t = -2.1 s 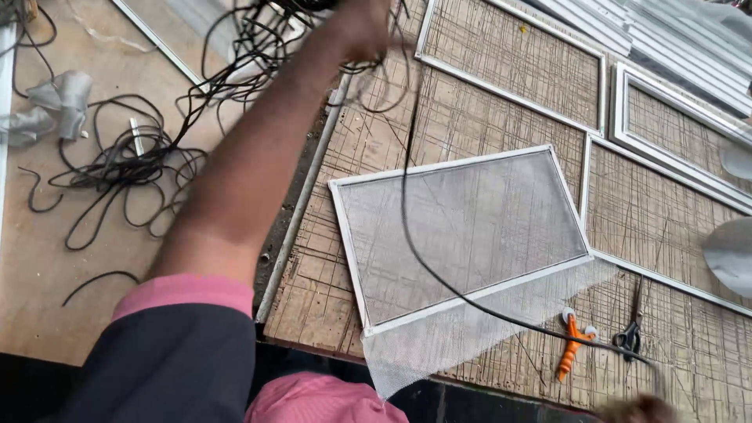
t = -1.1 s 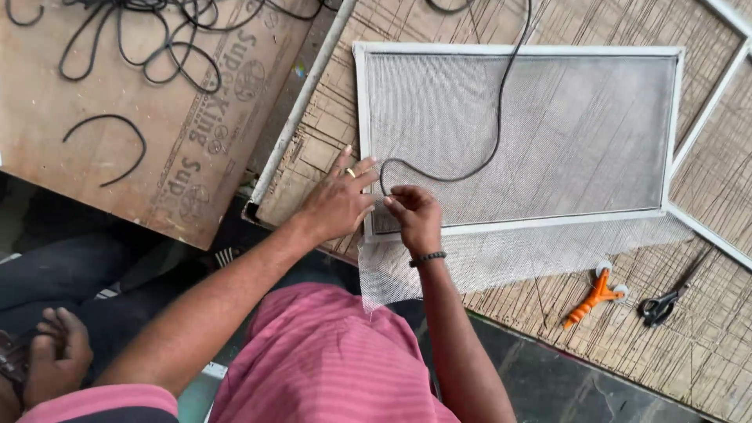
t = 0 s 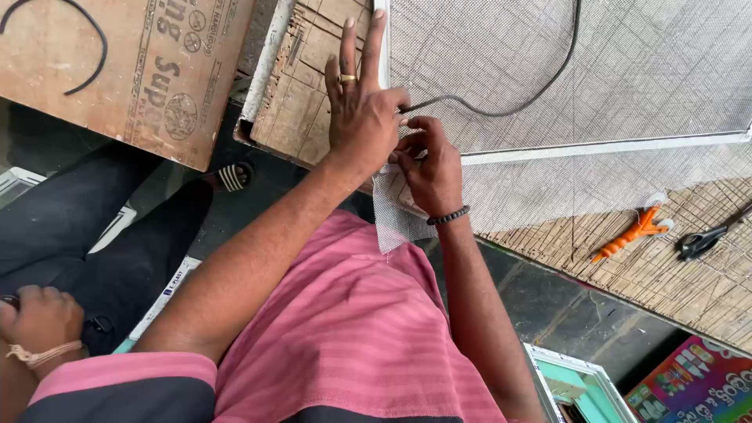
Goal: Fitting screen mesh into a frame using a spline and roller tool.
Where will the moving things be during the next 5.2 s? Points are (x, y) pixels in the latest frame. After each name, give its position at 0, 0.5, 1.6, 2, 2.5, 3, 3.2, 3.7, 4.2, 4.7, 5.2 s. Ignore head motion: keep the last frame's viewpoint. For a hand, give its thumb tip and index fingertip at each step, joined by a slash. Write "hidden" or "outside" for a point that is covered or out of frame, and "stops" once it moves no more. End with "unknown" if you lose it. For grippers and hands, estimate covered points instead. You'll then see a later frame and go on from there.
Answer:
black rubber spline cord: (535, 99) (534, 93) hidden hidden hidden hidden (522, 121) (544, 101) (537, 83) (536, 76) (538, 72)
orange two-wheel spline roller: (635, 233) (635, 233) (635, 255) (656, 295) outside outside outside (482, 194) (418, 153) (414, 147) (415, 142)
right hand: (394, 154)/(409, 126) (394, 156)/(406, 124) (609, 243)/(613, 257) (613, 268)/(625, 270) (688, 323)/(735, 309) (718, 339)/(739, 313) outside (447, 160)/(441, 150) (414, 151)/(417, 142) (412, 152)/(417, 142) (412, 150)/(420, 150)

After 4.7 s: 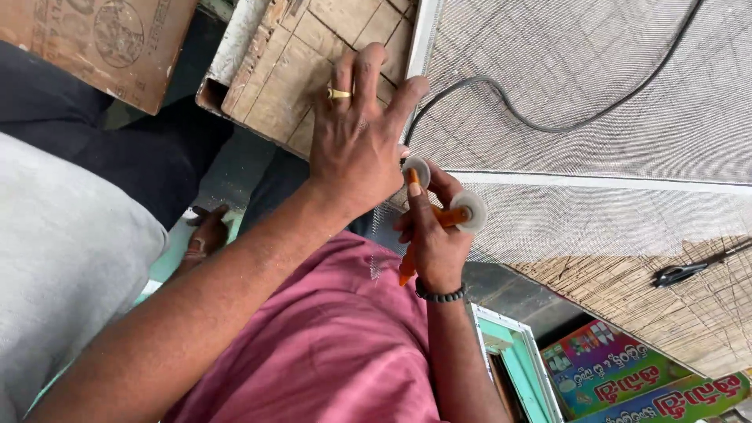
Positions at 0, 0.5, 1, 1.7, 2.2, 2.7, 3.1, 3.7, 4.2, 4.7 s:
black rubber spline cord: (587, 119) (592, 115) (623, 82) stops
orange two-wheel spline roller: (428, 220) (430, 212) (432, 200) (448, 196) (465, 171) (458, 169) (461, 166) (438, 157) (444, 153) (448, 112)
left hand: (401, 143)/(422, 84) (404, 145)/(425, 82) (435, 154)/(384, 60) (431, 135)/(396, 74) (444, 138)/(415, 94) (458, 84)/(412, 52) (426, 84)/(421, 74) (468, 57)/outside (477, 52)/(434, 16) (450, 39)/(431, 21)
right hand: (416, 186)/(424, 166) (415, 180)/(424, 179) (416, 177)/(422, 184) (423, 173)/(429, 175) (436, 154)/(448, 153) (437, 155)/(446, 152) (444, 155)/(451, 147) (423, 140)/(434, 138) (427, 138)/(440, 133) (439, 83)/(453, 85)

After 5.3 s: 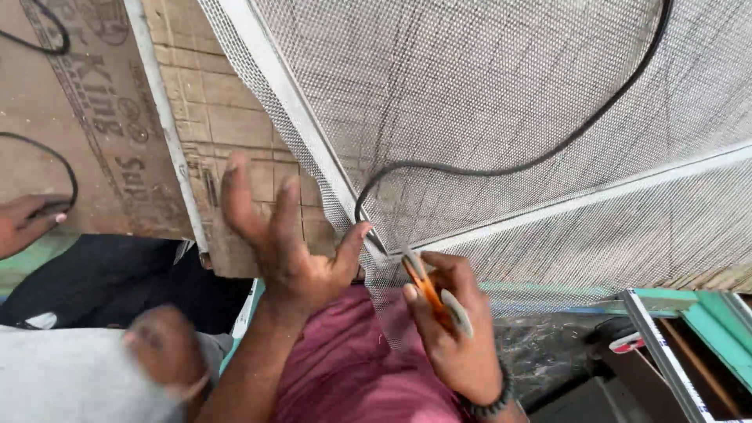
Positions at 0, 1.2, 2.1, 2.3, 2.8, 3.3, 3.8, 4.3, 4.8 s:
black rubber spline cord: (541, 159) (541, 159) (541, 159) (541, 159) (534, 126) (514, 151) (531, 129) (512, 106) (517, 72)
orange two-wheel spline roller: (431, 296) (396, 270) (423, 277) (405, 287) (386, 270) (382, 270) (393, 272) (396, 284) (397, 294)
left hand: (371, 222)/(293, 180) (298, 182)/(298, 147) (340, 184)/(318, 147) (361, 178)/(321, 159) (354, 189)/(332, 177) (353, 185)/(348, 195) (364, 156)/(359, 165) (330, 175)/(318, 188) (315, 164)/(309, 197)
right hand: (411, 286)/(419, 265) (377, 243)/(387, 236) (389, 251)/(393, 244) (377, 260)/(382, 251) (361, 256)/(372, 257) (361, 254)/(373, 258) (374, 258)/(385, 255) (372, 267)/(383, 265) (372, 265)/(381, 263)

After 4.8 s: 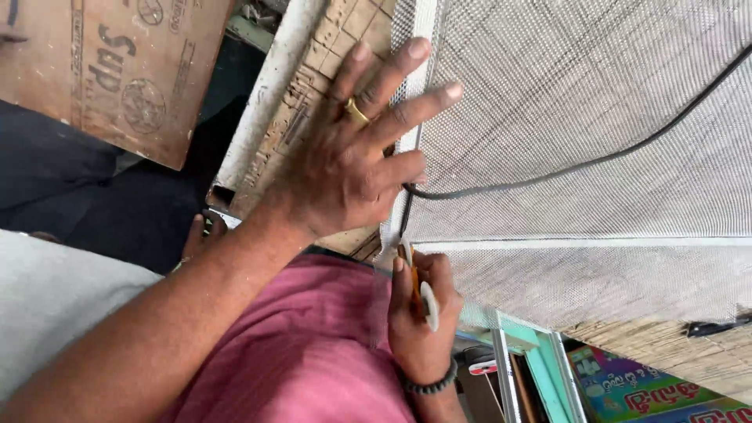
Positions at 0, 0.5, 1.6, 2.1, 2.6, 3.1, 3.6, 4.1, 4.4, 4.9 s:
black rubber spline cord: (587, 163) (593, 147) (595, 120) (591, 120) (587, 119) (591, 113) (591, 124) (586, 85) (592, 58) (592, 52)
orange two-wheel spline roller: (417, 294) (437, 296) (434, 279) (438, 285) (454, 287) (441, 288) (438, 290) (428, 270) (438, 261) (431, 259)
left hand: (408, 155)/(383, 180) (406, 155)/(396, 167) (413, 140)/(389, 162) (420, 142)/(399, 163) (420, 143)/(408, 154) (411, 121)/(390, 153) (411, 124)/(386, 155) (401, 98)/(380, 129) (406, 84)/(378, 117) (404, 75)/(382, 104)
right hand: (401, 261)/(407, 262) (415, 264)/(419, 272) (414, 246)/(418, 253) (421, 248)/(426, 251) (431, 255)/(437, 261) (422, 242)/(430, 245) (412, 229)/(420, 235) (409, 223)/(416, 226) (417, 223)/(421, 229) (412, 215)/(417, 220)

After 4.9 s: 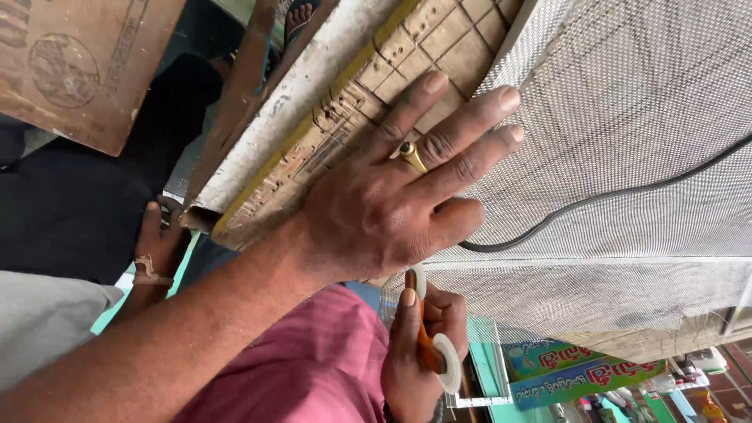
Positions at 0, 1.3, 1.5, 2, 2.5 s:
black rubber spline cord: (611, 194) (591, 190) (604, 204) (602, 230) (602, 227)
orange two-wheel spline roller: (425, 343) (420, 337) (430, 337) (409, 345) (400, 338)
left hand: (458, 203)/(423, 218) (454, 202)/(423, 215) (460, 196)/(427, 212) (436, 190)/(422, 191) (466, 177)/(443, 186)
right hand: (410, 292)/(412, 294) (401, 300)/(403, 310) (404, 291)/(405, 305) (396, 300)/(397, 309) (386, 297)/(387, 304)

